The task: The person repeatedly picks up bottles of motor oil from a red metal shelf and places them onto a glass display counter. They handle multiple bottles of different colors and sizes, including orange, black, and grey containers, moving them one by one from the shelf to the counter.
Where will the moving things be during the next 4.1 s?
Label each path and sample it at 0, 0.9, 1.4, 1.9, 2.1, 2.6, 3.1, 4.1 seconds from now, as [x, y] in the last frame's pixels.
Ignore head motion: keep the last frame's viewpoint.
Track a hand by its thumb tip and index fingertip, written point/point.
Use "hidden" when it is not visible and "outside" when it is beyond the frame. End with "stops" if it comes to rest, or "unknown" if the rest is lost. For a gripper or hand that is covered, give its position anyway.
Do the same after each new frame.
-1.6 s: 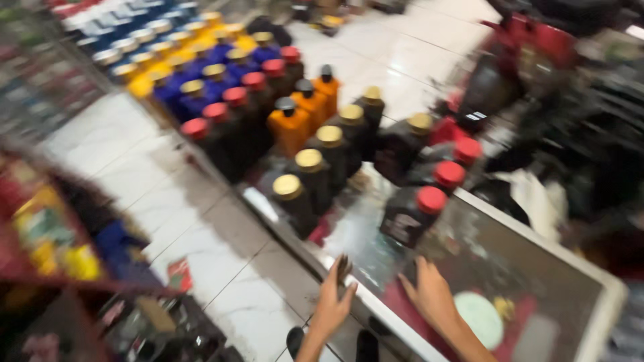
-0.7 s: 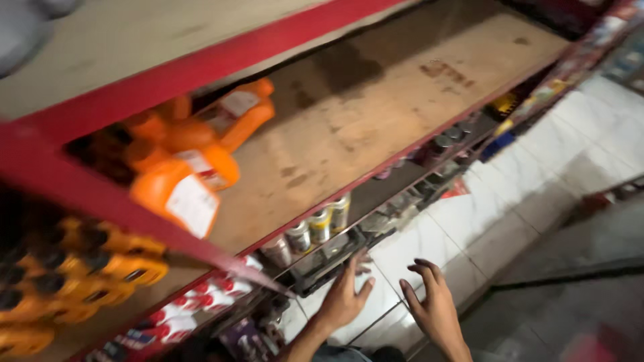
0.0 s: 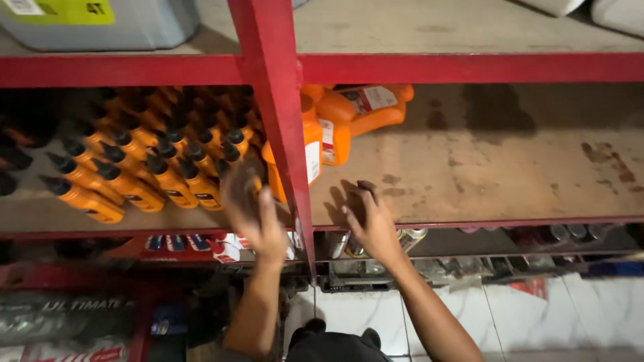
orange motor oil bottle: [305, 151] [321, 188] [396, 184] [427, 301] [450, 340] outside outside outside
left hand: [269, 191]/[242, 169] [287, 171]/[285, 155] [312, 274]/[322, 262] [368, 268]/[402, 300] [389, 309]/[424, 321] outside outside outside
right hand: [344, 210]/[351, 188] [331, 196]/[340, 168] [383, 204]/[398, 189] [429, 302]/[447, 281] outside/[482, 336] outside outside outside

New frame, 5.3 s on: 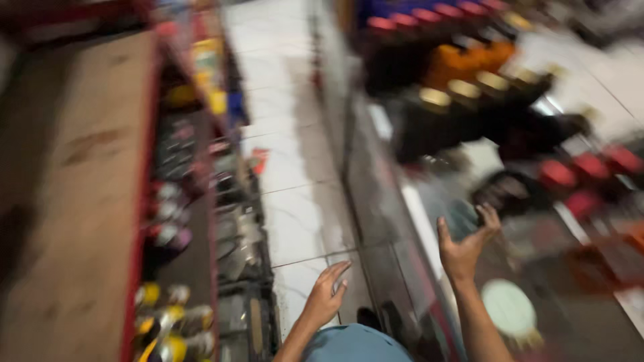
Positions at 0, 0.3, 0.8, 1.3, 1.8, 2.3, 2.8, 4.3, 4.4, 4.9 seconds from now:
orange motor oil bottle: outside outside outside outside outside outside [285, 291] [581, 291] [598, 276] [619, 255]
left hand: [345, 282]/[347, 264] [214, 317]/[212, 297] outside outside outside outside [294, 335]/[246, 298] [528, 311]/[529, 272] [523, 309]/[523, 271] [463, 303]/[462, 290]
right hand: [440, 222]/[481, 211] [288, 229]/[299, 202] outside outside outside [144, 351]/[123, 318] [313, 298]/[304, 250] [565, 304]/[605, 301] [578, 292]/[623, 291] [581, 280]/[611, 286]

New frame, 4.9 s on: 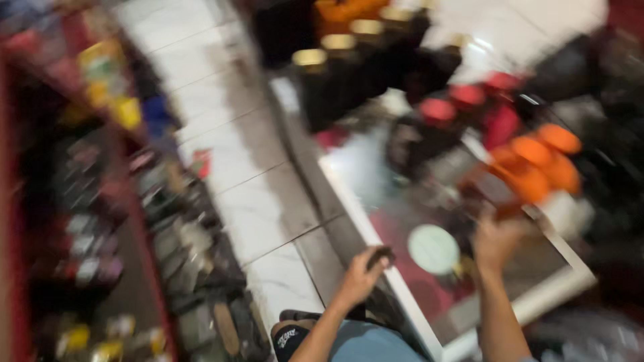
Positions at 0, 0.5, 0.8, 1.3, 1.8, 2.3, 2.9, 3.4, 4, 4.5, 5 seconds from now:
left hand: [384, 260]/[384, 247] outside outside outside outside outside outside outside outside outside outside
right hand: [484, 209]/[510, 209] [280, 222]/[284, 204] [91, 361]/[71, 346] outside outside outside outside outside outside outside outside

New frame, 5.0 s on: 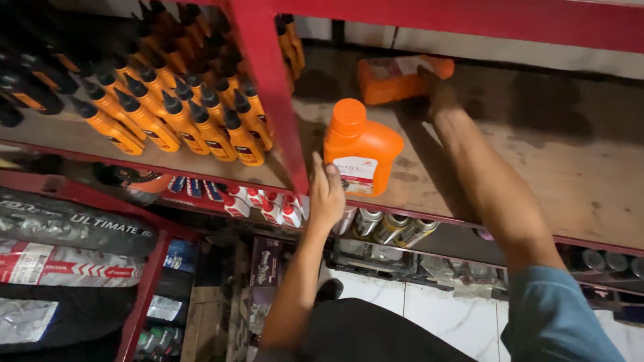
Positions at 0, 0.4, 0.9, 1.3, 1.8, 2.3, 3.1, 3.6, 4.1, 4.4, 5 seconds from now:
orange motor oil bottle: [361, 151] [366, 151] [358, 152] [358, 152] [358, 152] [358, 152] [358, 152] [358, 152] [358, 152] [360, 164] [459, 230]
orange motor oil bottle: [401, 78] [398, 67] [517, 120] [579, 337] outside outside outside outside stops
left hand: [331, 166]/[316, 152] [356, 170]/[324, 150] [383, 228]/[356, 183] [501, 309]/[507, 290] outside outside outside outside [367, 289]/[374, 265] [350, 261]/[333, 207] [389, 280]/[371, 218]
right hand: [425, 68]/[417, 68] [421, 60]/[421, 55] [546, 121]/[570, 110] [548, 346]/[596, 345] outside outside outside outside [429, 309]/[446, 291] [367, 195]/[412, 149] [448, 256]/[475, 232]

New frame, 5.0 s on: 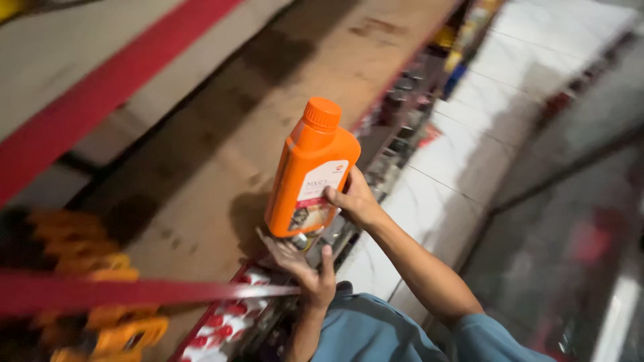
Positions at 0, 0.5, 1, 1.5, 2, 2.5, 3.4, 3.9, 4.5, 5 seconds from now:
orange motor oil bottle: [312, 173] [514, 265] outside outside outside hidden hidden hidden hidden hidden
left hand: [327, 246]/[271, 234] [468, 282]/[468, 249] outside outside outside [507, 245]/[513, 242] [464, 145]/[460, 144] [470, 105]/[462, 109] [501, 56]/[494, 62] [539, 25]/[533, 31]
right hand: [328, 192]/[324, 161] [513, 285]/[531, 261] outside outside outside [554, 277]/[576, 279] [560, 118]/[570, 115] [563, 84]/[572, 81] outside outside

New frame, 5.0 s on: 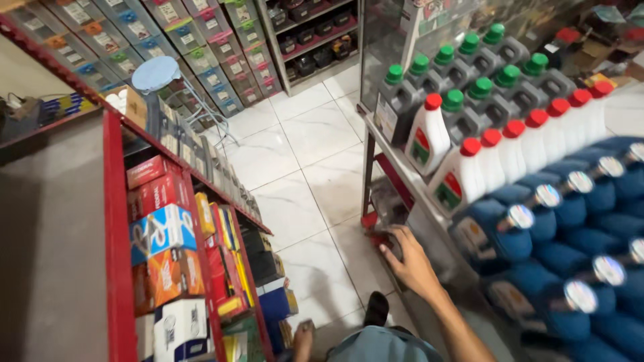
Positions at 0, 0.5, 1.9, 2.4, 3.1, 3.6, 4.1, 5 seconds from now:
grey coolant jug with green cap: [394, 108] [394, 108] [383, 119] [375, 131] [340, 155] [223, 130] [104, 154] [38, 186]
left hand: [317, 318]/[315, 317] [355, 171]/[349, 157] [371, 124]/[375, 100] [366, 132]/[364, 106] [322, 155]/[314, 134] [213, 143]/[188, 124] [112, 158]/[55, 155] [64, 186]/outside
right hand: [383, 249]/[387, 231] [381, 174]/[393, 158] [372, 142]/[406, 135] [374, 152]/[400, 132] [338, 167]/[346, 149] [230, 137]/[227, 109] [113, 156]/[95, 142] [91, 156]/[97, 155]

